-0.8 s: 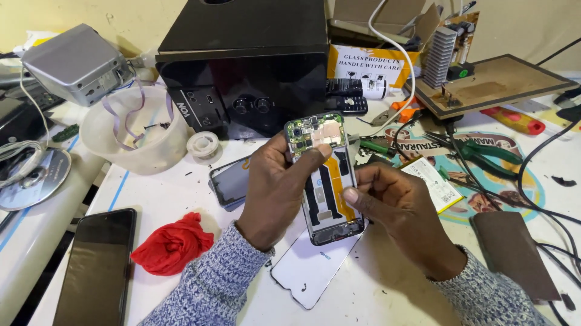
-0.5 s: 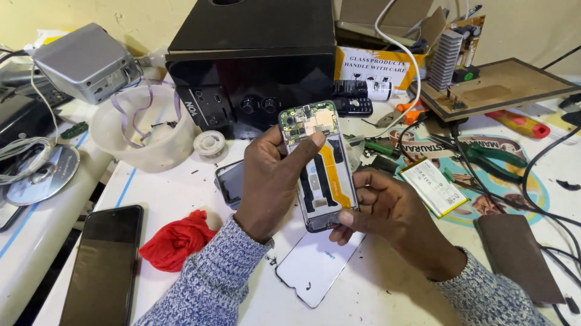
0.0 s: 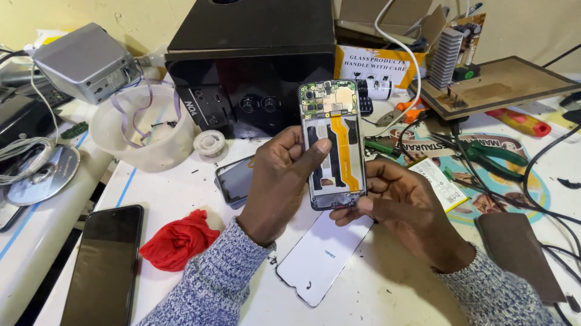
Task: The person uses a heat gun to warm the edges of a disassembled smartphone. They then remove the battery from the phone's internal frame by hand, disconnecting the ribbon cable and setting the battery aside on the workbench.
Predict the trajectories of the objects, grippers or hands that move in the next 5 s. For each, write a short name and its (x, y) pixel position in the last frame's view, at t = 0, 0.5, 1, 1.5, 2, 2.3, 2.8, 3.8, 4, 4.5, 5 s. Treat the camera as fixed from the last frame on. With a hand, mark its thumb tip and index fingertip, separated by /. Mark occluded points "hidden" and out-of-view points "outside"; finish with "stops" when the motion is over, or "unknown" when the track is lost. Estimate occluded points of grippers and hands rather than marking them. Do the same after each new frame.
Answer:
disassembled smartphone frame: (333, 145) (328, 139) (310, 156) (312, 153) (313, 151) (324, 154) (298, 151) (300, 152) (303, 154) (313, 160) (311, 159)
green-handled screwdriver: (383, 148) (383, 148) (383, 148) (383, 148) (383, 148) (383, 148) (383, 148) (380, 147) (401, 132) (451, 150) (391, 224)
left hand: (328, 142)/(333, 131) (318, 139)/(317, 121) (270, 119)/(339, 117) (271, 115)/(347, 109) (284, 133)/(328, 111) (303, 141)/(340, 113) (255, 116)/(324, 106) (256, 113)/(329, 105) (266, 116)/(331, 109) (321, 145)/(336, 139) (332, 162)/(335, 139)
right hand: (362, 203)/(348, 179) (357, 191)/(368, 160) (346, 211)/(349, 198) (338, 219)/(338, 213) (314, 229)/(320, 226) (318, 242)/(326, 240) (319, 256)/(325, 254) (383, 153)/(389, 151) (404, 135)/(410, 132) (465, 147)/(452, 138) (357, 215)/(366, 213)

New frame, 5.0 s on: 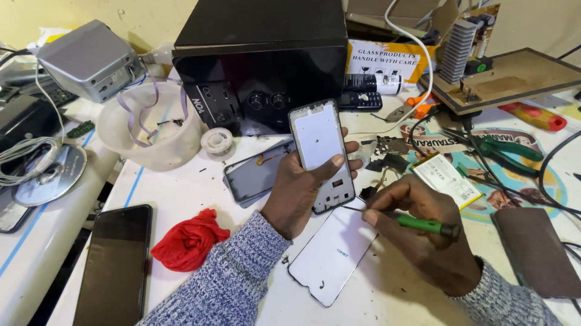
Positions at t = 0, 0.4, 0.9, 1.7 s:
green-handled screwdriver: (409, 221) (397, 250) (391, 244) (363, 228)
left hand: (345, 158)/(345, 135) (352, 172)/(347, 143) (347, 168)/(342, 138) (341, 157)/(341, 123)
right hand: (371, 212)/(379, 210) (371, 235)/(367, 225) (367, 230)/(357, 222) (336, 218)/(333, 209)

